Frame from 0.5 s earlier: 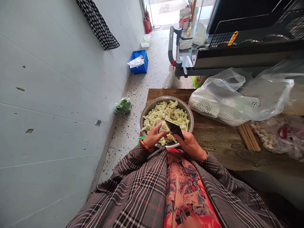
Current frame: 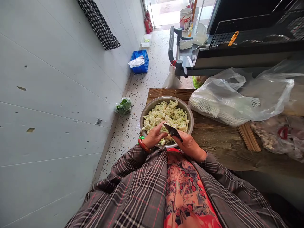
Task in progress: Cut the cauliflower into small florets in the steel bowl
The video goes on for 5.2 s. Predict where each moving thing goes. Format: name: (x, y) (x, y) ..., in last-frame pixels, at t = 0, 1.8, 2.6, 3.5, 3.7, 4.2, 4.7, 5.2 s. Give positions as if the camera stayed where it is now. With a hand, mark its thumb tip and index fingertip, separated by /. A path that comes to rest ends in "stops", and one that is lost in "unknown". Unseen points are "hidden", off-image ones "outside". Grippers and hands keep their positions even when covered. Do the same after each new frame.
cleaver with a pale wooden handle: (173, 132) (174, 128) hidden (186, 125) (191, 127) (191, 127) (187, 124) (189, 122)
small cauliflower piece: (164, 129) hidden (162, 127) (161, 128) (165, 118) hidden hidden hidden

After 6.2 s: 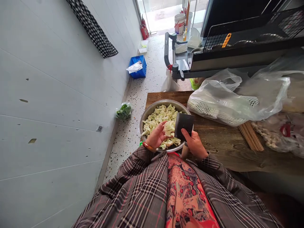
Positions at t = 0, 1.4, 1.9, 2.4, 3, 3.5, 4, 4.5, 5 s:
cleaver with a pale wooden handle: (184, 127) (182, 131) (183, 133) (182, 132) (181, 131) (178, 133) (178, 131) (178, 133) (179, 129)
broad pale cauliflower piece: (169, 128) (167, 128) (168, 128) (169, 129) (170, 132) (171, 135) (170, 133) (170, 132) (170, 130)
left hand: (164, 125)/(168, 123) (171, 131)/(168, 122) (171, 130)/(170, 120) (171, 131)/(171, 123) (173, 133)/(175, 126) (176, 138)/(178, 131) (178, 137)/(175, 125) (176, 138)/(176, 130) (175, 132)/(174, 128)
right hand: (182, 130)/(177, 129) (182, 137)/(181, 141) (183, 138)/(181, 141) (182, 138)/(180, 143) (180, 136)/(180, 142) (179, 138)/(178, 142) (178, 137)/(176, 136) (178, 138)/(175, 136) (178, 135)/(177, 134)

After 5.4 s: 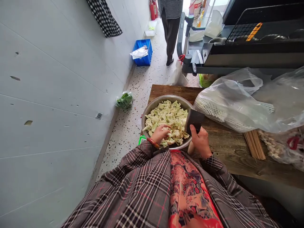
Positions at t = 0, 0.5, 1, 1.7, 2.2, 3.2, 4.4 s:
cleaver with a pale wooden handle: (194, 122) (193, 127) stops
left hand: (171, 131)/(171, 128) (162, 106)/(163, 105) (181, 122)/(183, 117) (171, 109)/(170, 106) (167, 111)/(169, 108) (167, 119)/(172, 117) unknown
right hand: (191, 126)/(190, 130) (191, 127)/(187, 128) (192, 128)/(189, 129) (187, 133)/(186, 134) stops

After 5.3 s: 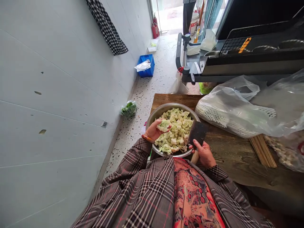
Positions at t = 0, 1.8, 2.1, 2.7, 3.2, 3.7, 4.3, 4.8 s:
cleaver with a pale wooden handle: (197, 134) (177, 139) (174, 128) (185, 121) (183, 134) (177, 139) (183, 130) (192, 129)
green-stemmed cauliflower piece: (164, 125) hidden (170, 136) (169, 135) (168, 133) (168, 137) (169, 138) (162, 137)
right hand: (193, 140)/(193, 142) (178, 141)/(173, 136) (175, 133)/(173, 136) (184, 128)/(182, 129) (183, 141)/(179, 137) (178, 145)/(173, 139) (180, 137)/(180, 141) (189, 133)/(186, 135)

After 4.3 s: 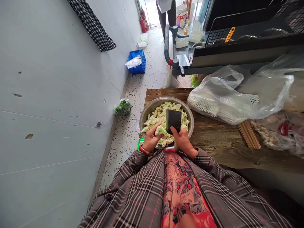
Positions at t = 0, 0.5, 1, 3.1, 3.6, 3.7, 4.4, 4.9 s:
cleaver with a pale wooden handle: (173, 122) (183, 119) (170, 129) (173, 125) (167, 131) stops
green-stemmed cauliflower piece: (161, 130) (154, 130) (159, 128) (160, 129) (161, 129) (161, 129) (163, 131) (162, 132)
left hand: (164, 134)/(162, 124) (157, 134)/(156, 124) (160, 131)/(161, 123) (164, 132)/(162, 126) unknown
right hand: (171, 128)/(172, 132) (180, 124)/(178, 126) (170, 134)/(166, 133) (174, 131)/(173, 134) (169, 138)/(163, 130) (169, 138)/(163, 130) (169, 138)/(164, 132) (169, 137)/(164, 134)

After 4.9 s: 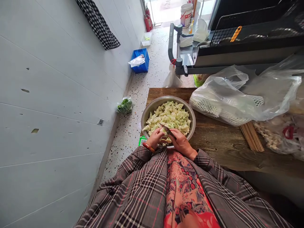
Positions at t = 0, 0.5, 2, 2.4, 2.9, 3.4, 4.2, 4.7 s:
cleaver with a pale wooden handle: (168, 131) (167, 133) (170, 127) (172, 127) (181, 122) (188, 121) (189, 125) (190, 125)
green-stemmed cauliflower piece: (163, 131) (163, 130) (161, 127) (161, 129) (163, 129) (171, 127) hidden hidden
left hand: (167, 134)/(166, 131) (168, 134)/(168, 132) (164, 128)/(163, 124) (164, 131)/(163, 124) (166, 131)/(164, 127) (169, 135)/(170, 132) (153, 115)/(153, 113) (161, 113)/(160, 111)
right hand: (170, 136)/(165, 133) (168, 138)/(164, 133) (171, 134)/(167, 133) (172, 134)/(170, 135) (172, 129)/(171, 127) (175, 126)/(177, 128) (183, 128)/(181, 127) (184, 127)/(182, 127)

